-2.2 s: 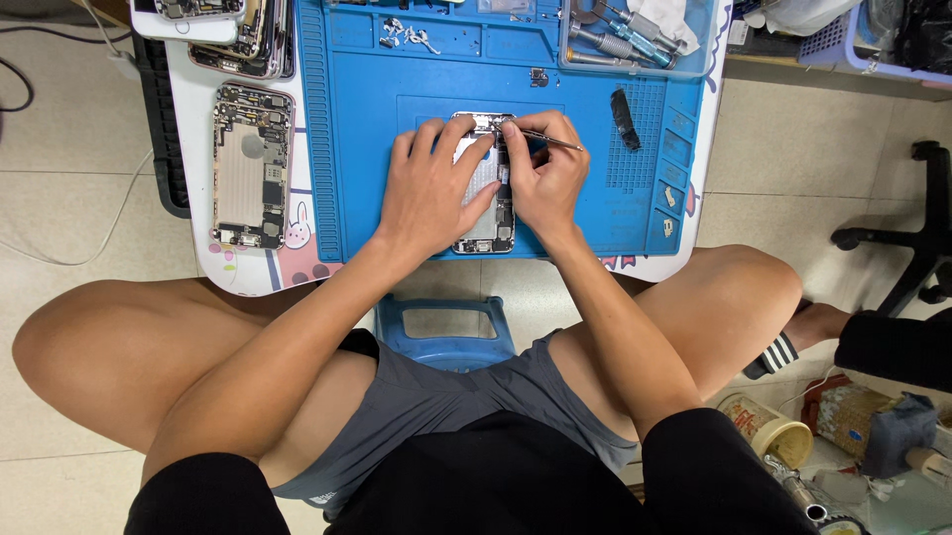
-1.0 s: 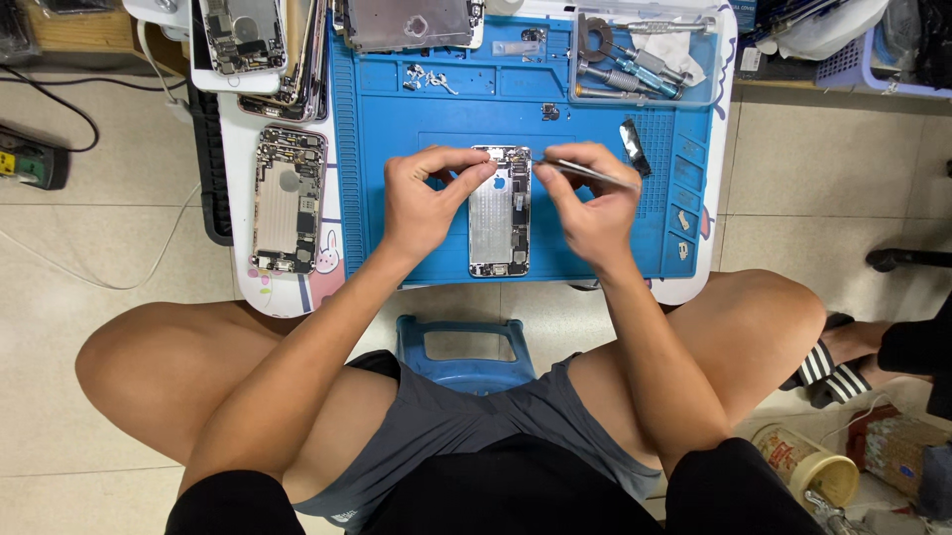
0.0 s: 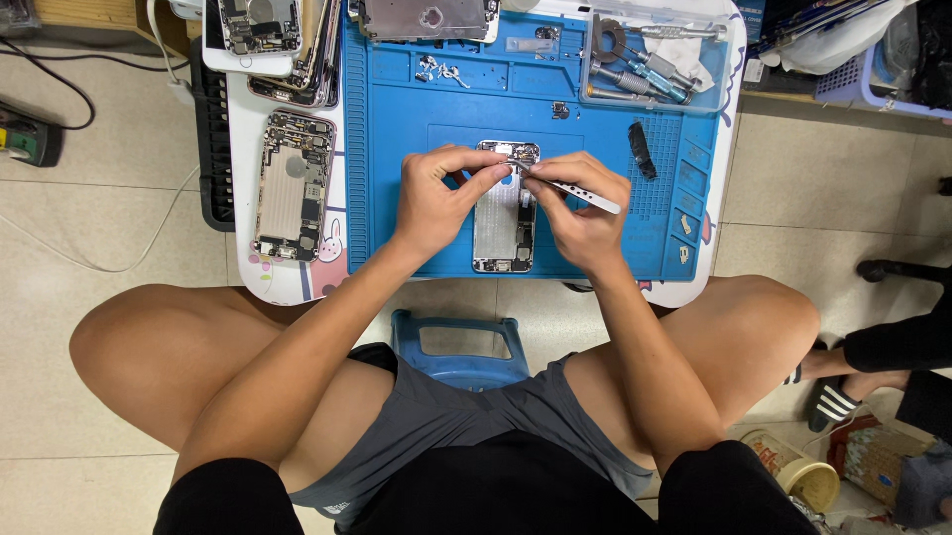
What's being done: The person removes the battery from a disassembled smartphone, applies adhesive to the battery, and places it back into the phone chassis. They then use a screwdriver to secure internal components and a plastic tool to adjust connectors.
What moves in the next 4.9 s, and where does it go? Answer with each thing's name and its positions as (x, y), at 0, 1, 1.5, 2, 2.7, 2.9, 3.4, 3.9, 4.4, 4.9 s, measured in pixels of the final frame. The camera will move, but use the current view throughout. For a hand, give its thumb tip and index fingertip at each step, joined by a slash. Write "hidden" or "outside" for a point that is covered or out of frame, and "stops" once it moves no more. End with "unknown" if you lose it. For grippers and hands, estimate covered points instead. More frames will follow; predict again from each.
metal tweezers: (571, 189) (572, 122) (593, 147) (561, 180) (557, 178) (558, 181) (544, 192) (582, 162) (592, 175) (566, 166)
left hand: (504, 163)/(507, 154) (505, 190)/(501, 159) (505, 189)/(503, 159) (505, 188)/(506, 156) (505, 188)/(507, 155) (506, 188)/(507, 154) (506, 188)/(504, 153) (505, 190)/(510, 159) (498, 286)/(505, 244) (499, 271)/(499, 262)
right hand: (523, 175)/(530, 176) (545, 118)/(545, 117) (559, 134)/(560, 127) (536, 162)/(536, 159) (538, 161)/(535, 157) (534, 163)/(532, 158) (529, 173)/(523, 166) (554, 152)/(556, 146) (565, 165)/(565, 159) (542, 163)/(538, 156)

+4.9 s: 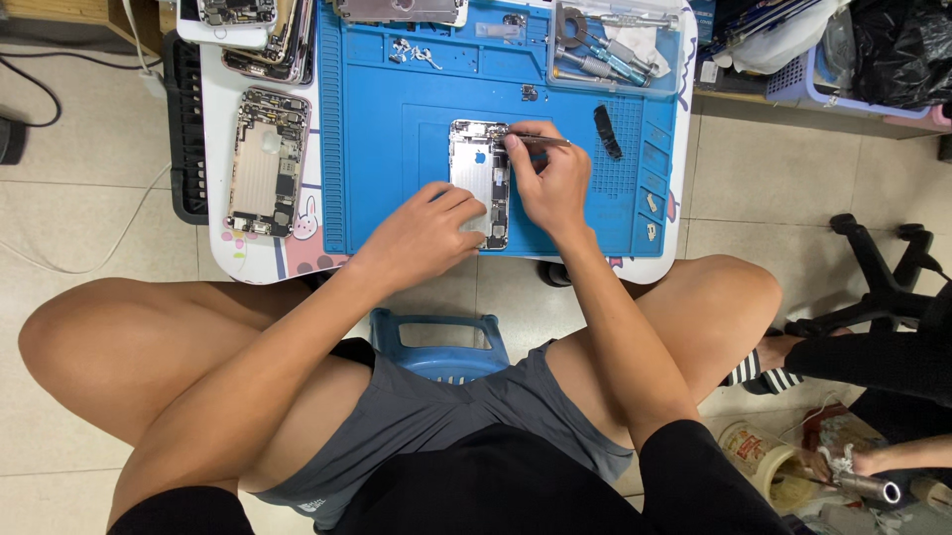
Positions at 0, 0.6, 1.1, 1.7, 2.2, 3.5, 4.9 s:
opened silver smartphone chassis: (479, 183) (478, 182) (478, 181) (479, 182) (473, 180) (484, 156) (515, 139)
metal tweezers: (537, 140) (539, 131) (530, 128) (539, 132) (532, 126) (620, 143) (622, 167)
left hand: (476, 248)/(476, 239) (477, 241)/(477, 240) (474, 256)/(483, 239) (473, 228)/(446, 172) (441, 191)/(431, 191) (496, 143)/(485, 123) (482, 143)/(495, 135)
right hand: (514, 137)/(510, 132) (516, 124)/(512, 119) (513, 119)/(507, 118) (517, 119)/(509, 118) (518, 117)/(507, 111) (617, 172)/(610, 153) (519, 143)/(516, 154)

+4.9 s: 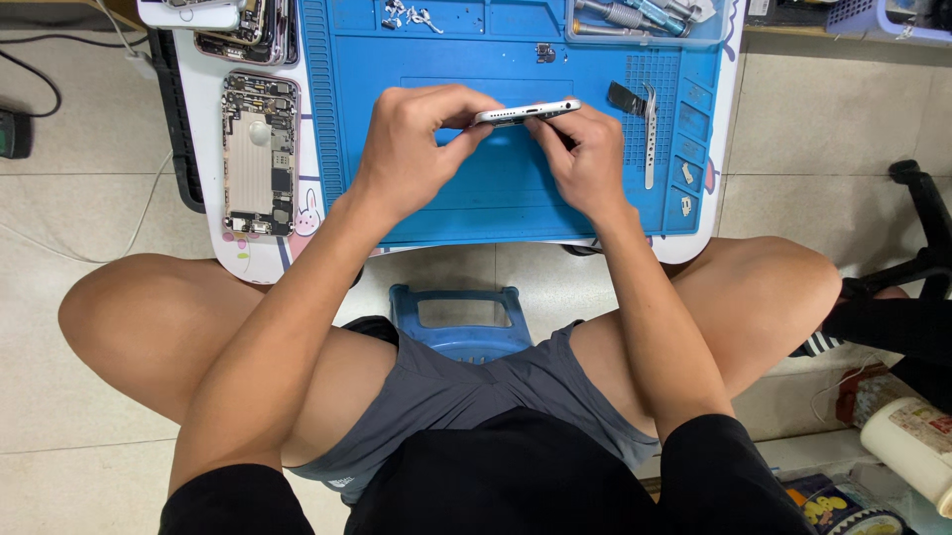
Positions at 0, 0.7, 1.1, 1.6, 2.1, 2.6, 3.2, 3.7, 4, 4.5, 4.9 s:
opened silver smartphone chassis: (527, 116) (526, 85) (524, 68) (525, 70) (520, 73) (516, 78) (520, 80) (523, 64) (522, 60) (517, 52) (515, 53)
silver precision screwdriver: hidden hidden hidden hidden hidden outside (618, 106) (549, 115) (542, 105) (533, 92) (532, 92)
left hand: (487, 125)/(502, 116) (481, 124)/(470, 123) (487, 120)/(480, 112) (490, 120)/(486, 112) (487, 122)/(480, 116) (487, 124)/(479, 118) (483, 121)/(481, 112) (487, 122)/(479, 106) (489, 122)/(468, 105) stops
right hand: (532, 117)/(529, 130) (528, 115)/(524, 121) (548, 193)/(543, 213) unknown

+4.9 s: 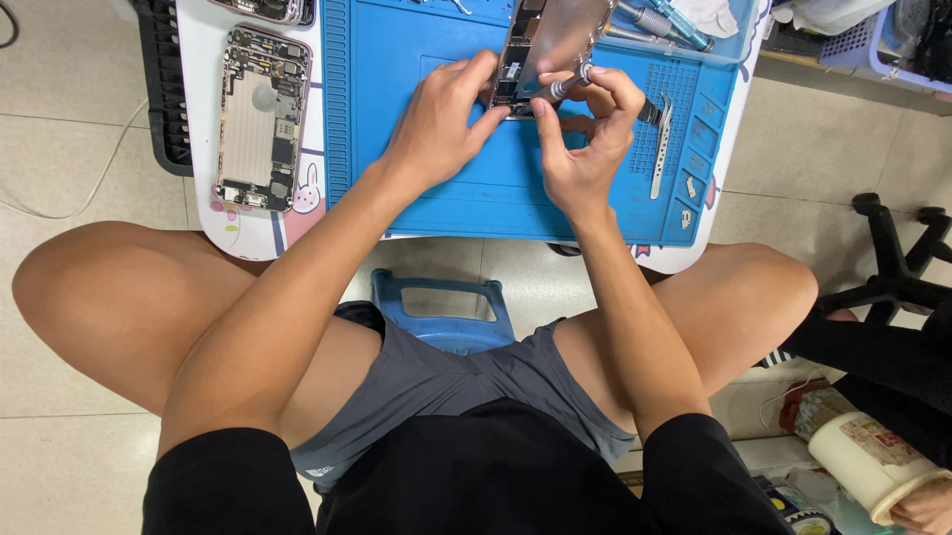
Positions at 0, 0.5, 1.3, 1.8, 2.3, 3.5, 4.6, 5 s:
silver precision screwdriver: (561, 88) (555, 82) (544, 70) (542, 73) (546, 71) (556, 70) stops
right hand: (540, 100)/(588, 80) (539, 89)/(569, 72) (532, 65)/(552, 69) (532, 72)/(548, 72) (534, 71)/(551, 69) (540, 66)/(564, 75) (549, 75)/(571, 65) (545, 72)/(557, 71)

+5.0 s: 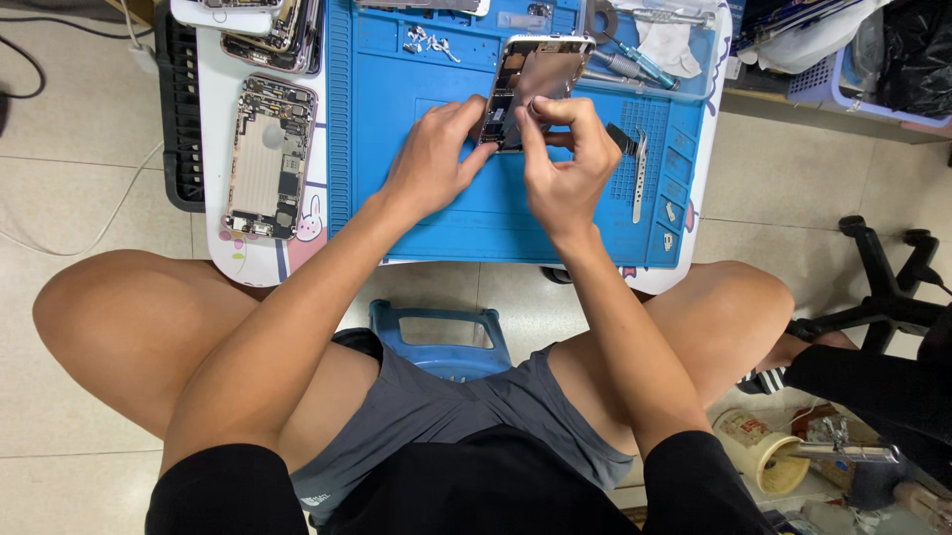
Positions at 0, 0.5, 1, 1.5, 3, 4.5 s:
opened silver smartphone chassis: (534, 89) (535, 89) (535, 92) (534, 90) (520, 92) (517, 102)
left hand: (495, 148)/(481, 128) (494, 148)/(483, 126) (495, 147)/(485, 124) (493, 147)/(483, 126) (496, 143)/(501, 119) (489, 152)/(486, 137)
right hand: (525, 110)/(536, 110) (526, 120)/(526, 104) (517, 118)/(523, 122) (530, 114)/(530, 104) (527, 132)/(544, 138) (528, 130)/(531, 129)

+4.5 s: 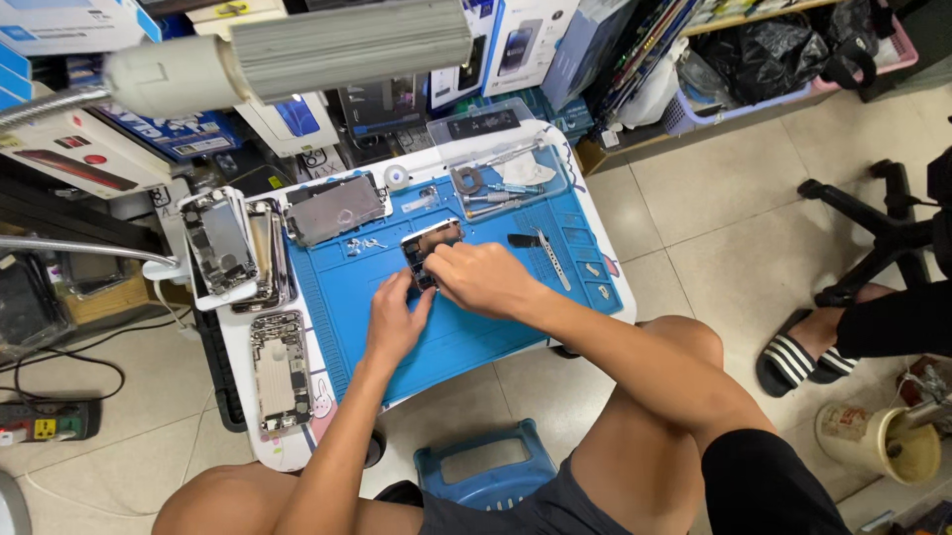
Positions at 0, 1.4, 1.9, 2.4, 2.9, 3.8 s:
silver precision screwdriver: hidden hidden (443, 275) (450, 272) (472, 235) (505, 179)

